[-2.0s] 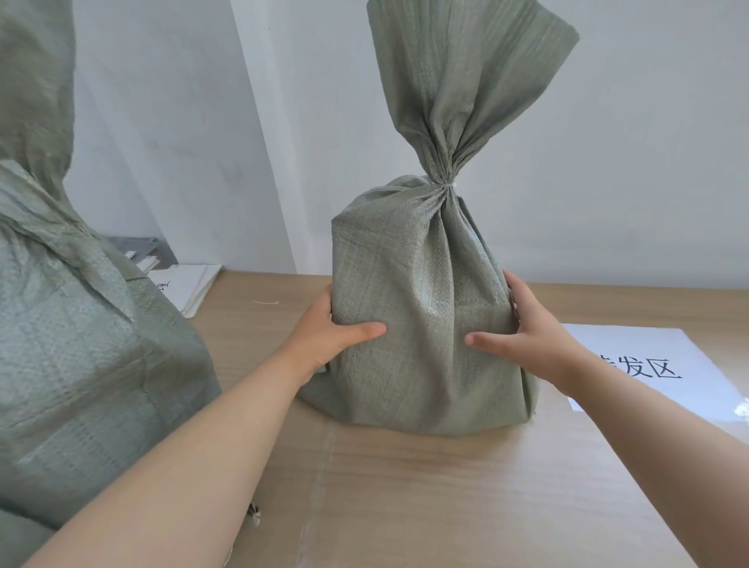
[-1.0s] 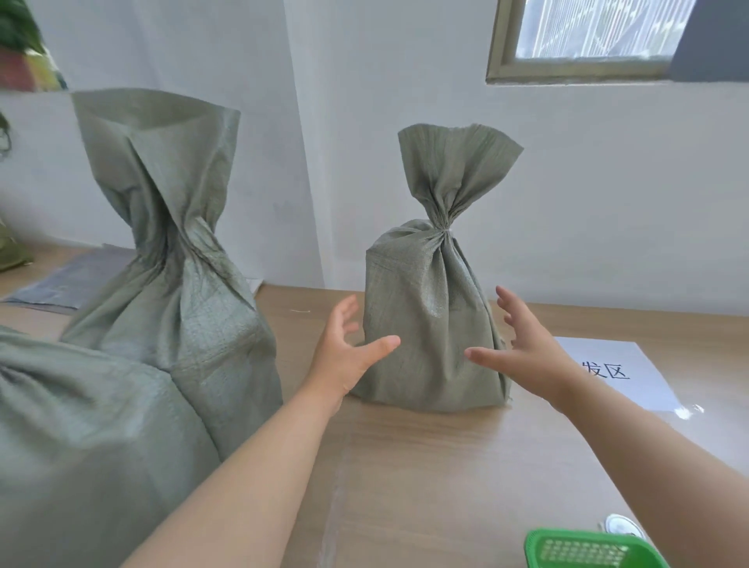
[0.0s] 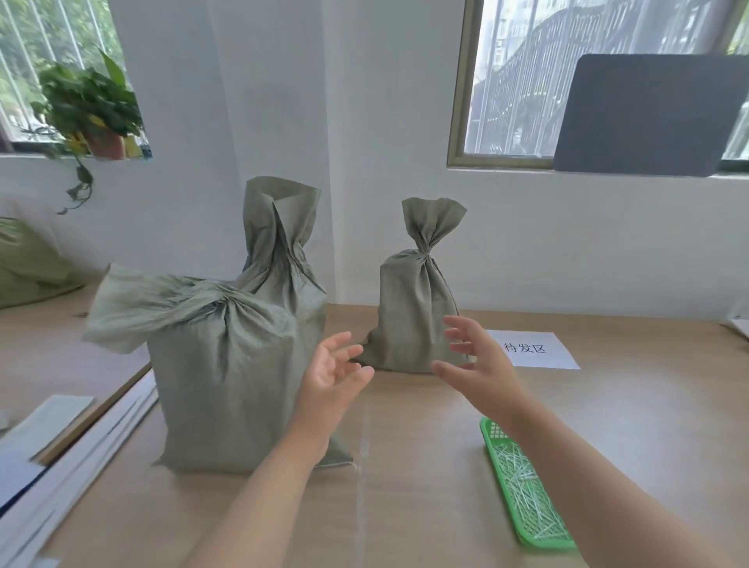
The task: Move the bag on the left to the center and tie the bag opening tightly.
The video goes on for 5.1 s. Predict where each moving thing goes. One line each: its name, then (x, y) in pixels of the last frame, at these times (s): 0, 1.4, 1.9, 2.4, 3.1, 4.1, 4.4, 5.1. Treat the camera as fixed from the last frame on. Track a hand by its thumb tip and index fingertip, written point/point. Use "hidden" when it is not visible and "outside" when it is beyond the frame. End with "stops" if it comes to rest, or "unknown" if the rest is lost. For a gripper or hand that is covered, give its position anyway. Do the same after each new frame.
gray-green woven sack: (225, 377) (225, 377) (260, 380) (263, 382) (277, 391) (449, 450) (461, 443) (463, 453)
left hand: (373, 372)/(355, 337) (143, 365)/(126, 340) unknown
right hand: (433, 364)/(442, 320) (215, 317)/(238, 275) (213, 311)/(230, 270) (213, 301)/(219, 293) (221, 302)/(229, 302) (481, 359)/(475, 346) (518, 364)/(512, 355) (533, 355)/(520, 335)

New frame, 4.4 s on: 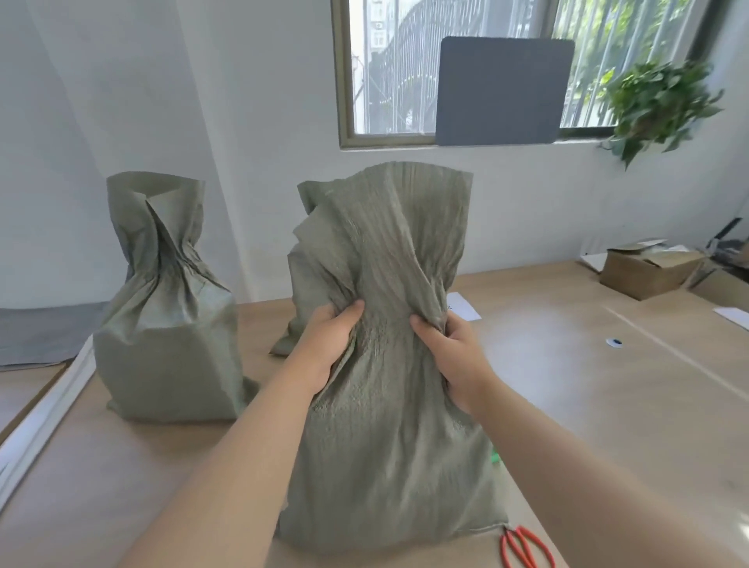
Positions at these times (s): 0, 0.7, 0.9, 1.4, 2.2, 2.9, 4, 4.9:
gray-green woven sack: (386, 404) (427, 401) (437, 407) (434, 400) (417, 407) (402, 401) (403, 389) (400, 395)
left hand: (364, 300)/(372, 292) (454, 342)/(416, 294) (450, 350)/(448, 308) (430, 347)/(431, 341) (407, 337)/(404, 347) (409, 323)/(395, 331) (418, 320)/(404, 320) (409, 318)/(400, 309)
right hand: (412, 318)/(407, 312) (424, 308)/(411, 293) (416, 294)/(409, 275) (398, 280)/(414, 291) (375, 295)/(399, 306) (471, 354)/(467, 342) (528, 464)/(534, 457) (541, 441)/(540, 444)

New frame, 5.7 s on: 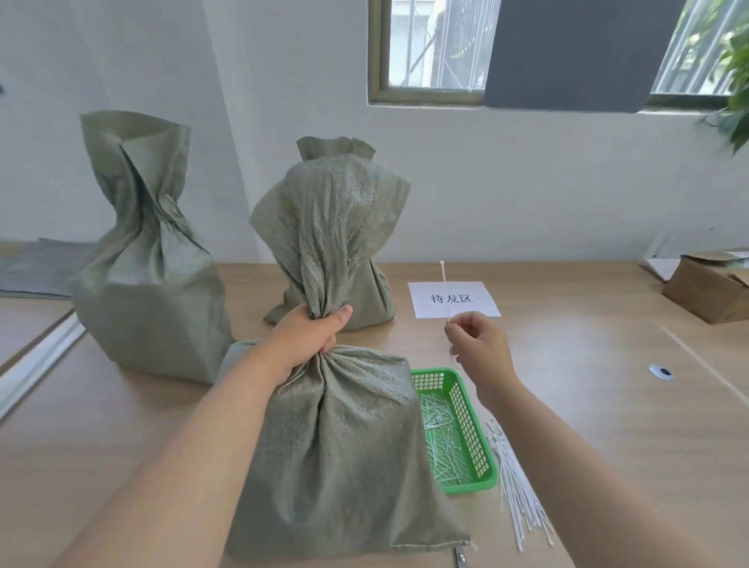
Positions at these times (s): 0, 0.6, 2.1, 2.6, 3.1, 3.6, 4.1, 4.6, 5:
gray-green woven sack: (334, 416) (324, 430) (347, 445) (341, 446) (344, 445) (340, 440) (340, 431) (337, 424) (327, 418)
white zip tie: (446, 293) (367, 288) hidden hidden hidden (239, 338) (333, 350) (330, 346) (320, 351)
left hand: (350, 306)/(326, 338) (329, 290)/(316, 335) (314, 343)/(308, 357) (314, 349)/(300, 359) (316, 342)/(307, 350) (321, 325)/(316, 329) (315, 325)/(315, 318) (335, 332)/(304, 315) (338, 334)/(313, 339)
right hand: (453, 334)/(447, 333) (342, 309)/(343, 304) (353, 344)/(352, 336) (360, 351)/(373, 343) (341, 350)/(345, 355) (334, 345)/(339, 342) (333, 349)/(334, 326) (332, 352)/(331, 356) (331, 348)/(335, 353)

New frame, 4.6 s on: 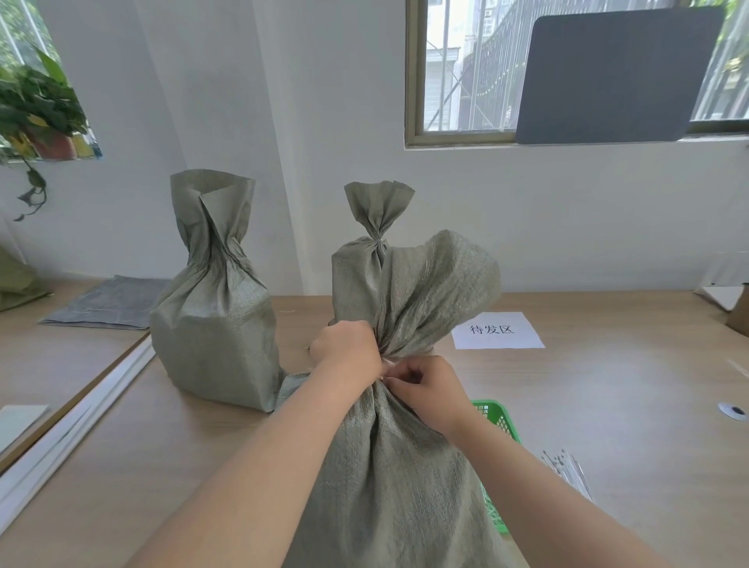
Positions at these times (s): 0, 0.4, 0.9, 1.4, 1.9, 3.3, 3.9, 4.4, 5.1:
gray-green woven sack: (392, 451) (382, 445) (377, 449) (382, 459) (376, 448) (370, 452) stops
white zip tie: (384, 375) (375, 379) (365, 386) (382, 383) (385, 373) (381, 363) (375, 373) (379, 382) (382, 382)
left hand: (388, 361)/(360, 346) (391, 363)/(367, 368) (377, 361)/(368, 363) (375, 363)/(371, 364) (377, 354)/(387, 357) (382, 366)/(385, 371) (378, 367)/(374, 382) (380, 379)/(369, 389) (382, 382)/(376, 388)
right hand: (386, 381)/(386, 384) (386, 376)/(390, 381) (384, 379)/(375, 378) (365, 387)/(379, 391) (376, 376)/(388, 388) (389, 381)/(379, 373) stops

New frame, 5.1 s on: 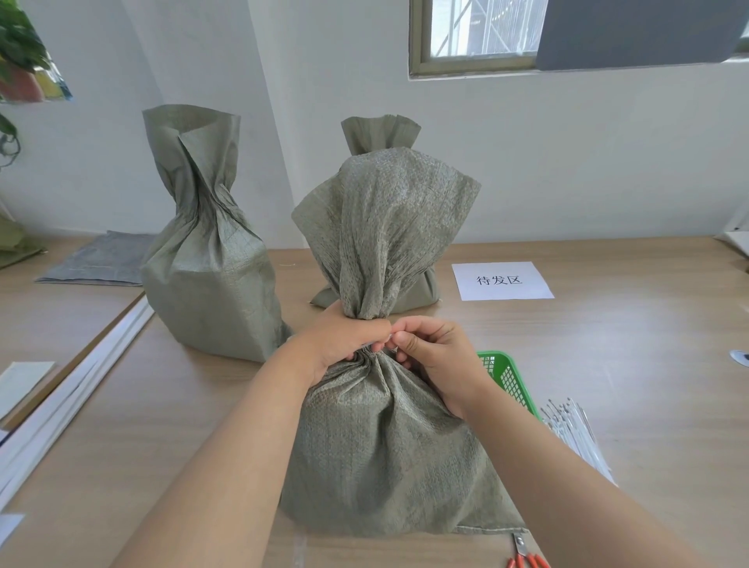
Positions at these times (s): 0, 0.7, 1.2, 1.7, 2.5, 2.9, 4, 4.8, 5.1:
white zip tie: (387, 337) (392, 334) (398, 335) (398, 336) (376, 351) (379, 351) (389, 343) (378, 344) (375, 348)
left hand: (389, 338)/(381, 344) (392, 336)/(386, 344) (398, 335)/(391, 335) (402, 336)/(392, 338) (373, 299)/(386, 320) (392, 313)/(371, 343) (393, 354)/(387, 339) (378, 353)/(382, 334) (374, 360)/(381, 336)
right hand: (392, 339)/(385, 336) (398, 335)/(391, 339) (399, 336)/(399, 344) (400, 337)/(400, 350) (397, 340)/(402, 360) (408, 344)/(412, 362) (397, 345)/(392, 347) (385, 347)/(386, 343) (379, 351)/(408, 359)

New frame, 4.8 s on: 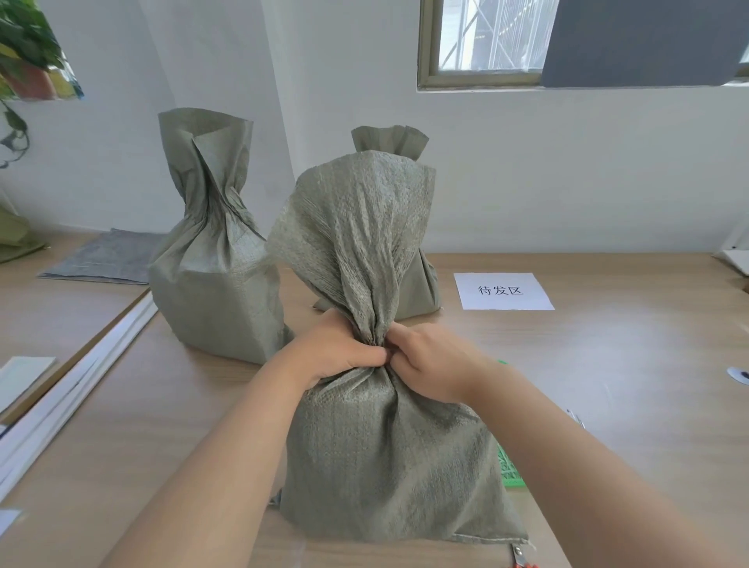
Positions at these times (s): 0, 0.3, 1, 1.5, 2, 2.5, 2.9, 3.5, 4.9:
gray-green woven sack: (384, 416) (382, 420) (385, 420) (385, 423) (383, 418) (395, 406) (391, 402) (394, 395) (390, 403)
white zip tie: (389, 349) (385, 352) (394, 352) (399, 358) (413, 352) (421, 335) stops
red-handled scissors: (520, 559) (520, 559) (520, 559) (520, 559) (520, 559) (520, 559) (520, 559) (520, 559) outside
left hand: (387, 358)/(390, 340) (383, 365)/(390, 341) (394, 357)/(391, 346) (391, 356)/(395, 351) (390, 356)/(391, 352) (395, 345)/(392, 341) (393, 339)/(391, 335) (400, 334)/(395, 329) (393, 342)/(394, 340)
right hand: (394, 352)/(395, 348) (387, 356)/(416, 364) (397, 357)/(422, 370) (412, 361)/(434, 374) (428, 369)/(430, 359) (499, 383)/(496, 374) (506, 467)/(509, 449) (512, 554)/(515, 522) outside/(553, 566)

